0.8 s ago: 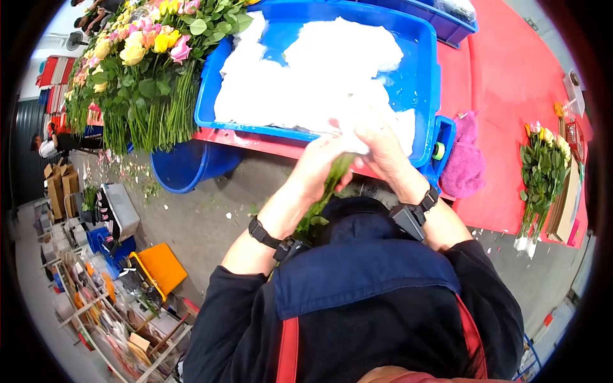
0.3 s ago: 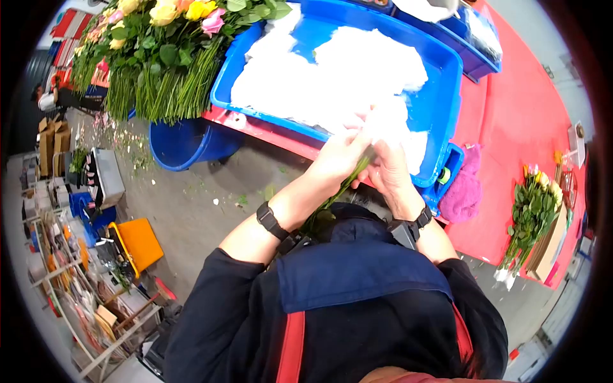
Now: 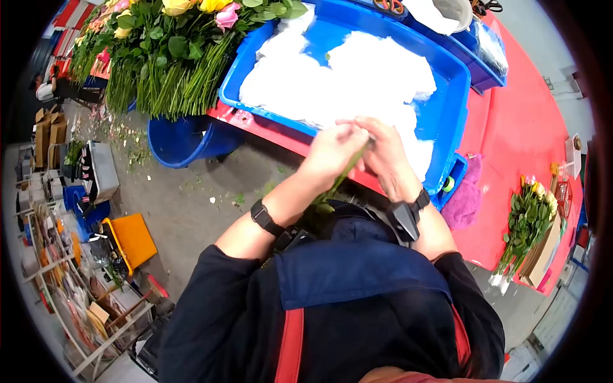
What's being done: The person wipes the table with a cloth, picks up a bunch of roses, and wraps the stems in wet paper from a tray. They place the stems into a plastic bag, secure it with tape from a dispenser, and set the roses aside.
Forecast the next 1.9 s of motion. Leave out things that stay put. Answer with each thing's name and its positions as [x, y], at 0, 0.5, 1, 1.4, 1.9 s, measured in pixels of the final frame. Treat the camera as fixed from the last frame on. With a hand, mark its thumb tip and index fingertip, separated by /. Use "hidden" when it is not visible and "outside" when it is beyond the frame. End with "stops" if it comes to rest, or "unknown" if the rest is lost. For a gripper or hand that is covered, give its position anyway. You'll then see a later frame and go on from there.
small bunch of roses: [327, 195] [214, 165] [249, 174] [261, 165] [258, 165]
sheet of wet white paper: [385, 129] [353, 122] [321, 116] [326, 106] [327, 108]
left hand: [366, 129]/[369, 145] [287, 107]/[282, 97] [283, 122]/[296, 123] [301, 103]/[308, 110] [298, 113]/[309, 113]
right hand: [363, 114]/[343, 122] [338, 117]/[343, 114] [350, 106]/[358, 108] [337, 120]/[343, 110] [355, 110]/[358, 93]

